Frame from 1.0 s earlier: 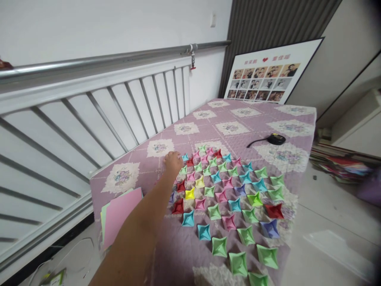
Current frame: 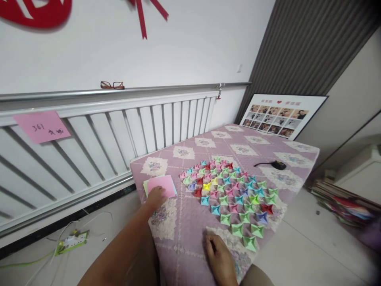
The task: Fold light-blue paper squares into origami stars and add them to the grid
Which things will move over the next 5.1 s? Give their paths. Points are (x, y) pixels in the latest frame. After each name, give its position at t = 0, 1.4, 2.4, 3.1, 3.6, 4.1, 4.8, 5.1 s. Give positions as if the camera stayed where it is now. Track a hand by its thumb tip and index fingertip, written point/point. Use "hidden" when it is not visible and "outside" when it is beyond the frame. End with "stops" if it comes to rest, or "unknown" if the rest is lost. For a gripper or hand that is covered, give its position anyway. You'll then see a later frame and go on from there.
left hand: (165, 197)/(165, 191) (166, 198)/(164, 191) (150, 184)/(151, 181) (145, 180)/(143, 180) unknown
right hand: (206, 239)/(205, 242) (205, 238)/(205, 242) (204, 239)/(204, 239) (204, 238)/(204, 239) (203, 237)/(204, 239) (203, 237)/(203, 239) (178, 190)/(177, 193) (175, 189)/(175, 193)

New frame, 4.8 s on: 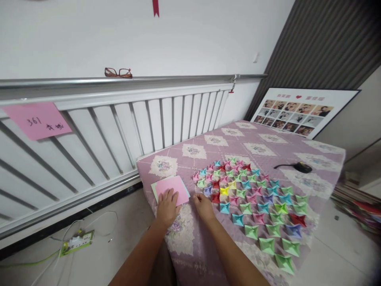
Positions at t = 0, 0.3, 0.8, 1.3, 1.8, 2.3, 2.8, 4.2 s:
light-blue paper square: (187, 191) (186, 190) (188, 186) (198, 184) (216, 239) (218, 250) (220, 262) (215, 275)
left hand: (179, 205)/(178, 193) (179, 205)/(178, 192) (178, 203)/(177, 193) (178, 203)/(176, 193) (181, 209)/(181, 198) (199, 275)/(211, 263) outside outside
right hand: (195, 196)/(193, 199) (190, 195)/(190, 199) (192, 193)/(193, 198) (205, 197)/(203, 200) (237, 263)/(234, 264) (243, 279)/(242, 266) outside/(250, 280) outside

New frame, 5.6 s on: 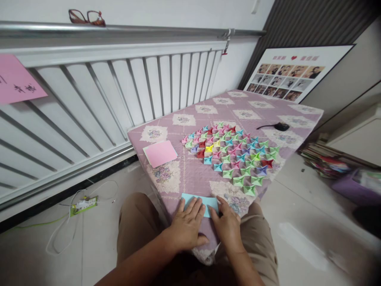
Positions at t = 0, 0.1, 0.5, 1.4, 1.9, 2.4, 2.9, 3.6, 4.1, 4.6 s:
left hand: (210, 240)/(205, 206) (210, 241)/(205, 205) (211, 240)/(205, 205) (207, 241)/(204, 206) (206, 241)/(208, 210) (207, 241)/(208, 212) (204, 239)/(207, 211) (188, 235)/(196, 217) (179, 227)/(187, 214) (178, 225)/(186, 214)
right hand: (212, 206)/(217, 197) (212, 206)/(217, 197) (211, 206)/(216, 197) (213, 206)/(219, 196) (213, 207)/(218, 197) (222, 209)/(220, 201) (213, 222)/(207, 215) (203, 213)/(207, 216) (201, 214)/(209, 216) (219, 217)/(227, 223)

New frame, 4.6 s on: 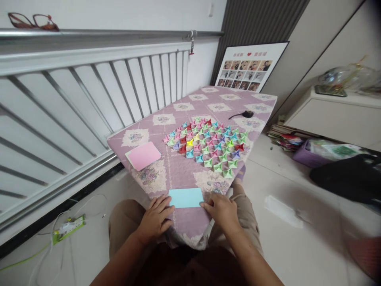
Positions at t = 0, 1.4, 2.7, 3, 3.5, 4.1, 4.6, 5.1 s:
light-blue paper square: (186, 198) (186, 197) (187, 207) (186, 204) (186, 200) stops
left hand: (169, 220)/(175, 208) (174, 209)/(179, 204) (174, 217)/(181, 208) (178, 215)/(182, 212) (179, 205)/(176, 211) (180, 203)/(175, 209) (180, 203)/(175, 207) (180, 202)/(175, 206)
right hand: (204, 203)/(211, 206) (191, 212)/(188, 207) (197, 211)/(192, 211) (197, 210)/(192, 208) (193, 203)/(194, 207) (192, 200)/(196, 207) stops

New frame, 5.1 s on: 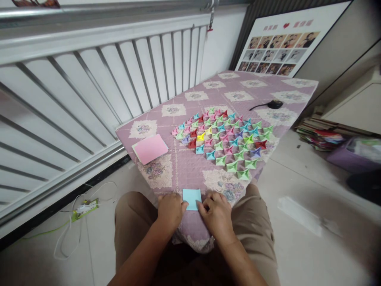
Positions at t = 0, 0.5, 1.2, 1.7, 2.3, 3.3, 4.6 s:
light-blue paper square: (192, 199) (192, 200) (192, 199) (192, 199) (191, 199) (191, 200) (198, 213)
left hand: (186, 202)/(181, 204) (187, 203)/(185, 203) (195, 213)/(202, 210) (195, 214)/(200, 211) (184, 216)/(188, 211) (179, 217)/(186, 211) (179, 225)/(188, 221)
right hand: (199, 201)/(204, 209) (200, 201)/(205, 206) (200, 196)/(205, 198) (202, 189)/(201, 189) (193, 205)/(194, 202) (200, 204)/(202, 201) (205, 224)/(198, 222)

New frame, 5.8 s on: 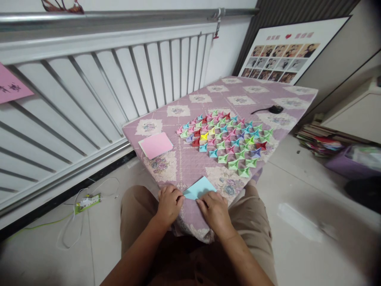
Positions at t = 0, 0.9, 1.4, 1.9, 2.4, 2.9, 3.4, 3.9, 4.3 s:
left hand: (182, 196)/(182, 198) (183, 192)/(179, 195) (183, 191)/(179, 193) (183, 192)/(179, 191) (189, 199)/(195, 196) (186, 201)/(194, 198) (174, 201)/(183, 196) (178, 201)/(182, 197) (189, 198)/(188, 197)
right hand: (199, 199)/(201, 203) (198, 195)/(203, 200) (198, 193)/(203, 199) (198, 194)/(203, 200) (201, 195)/(203, 196) (196, 204)/(192, 198) (202, 206)/(197, 200) (203, 203)/(204, 203) (204, 201)/(205, 203)

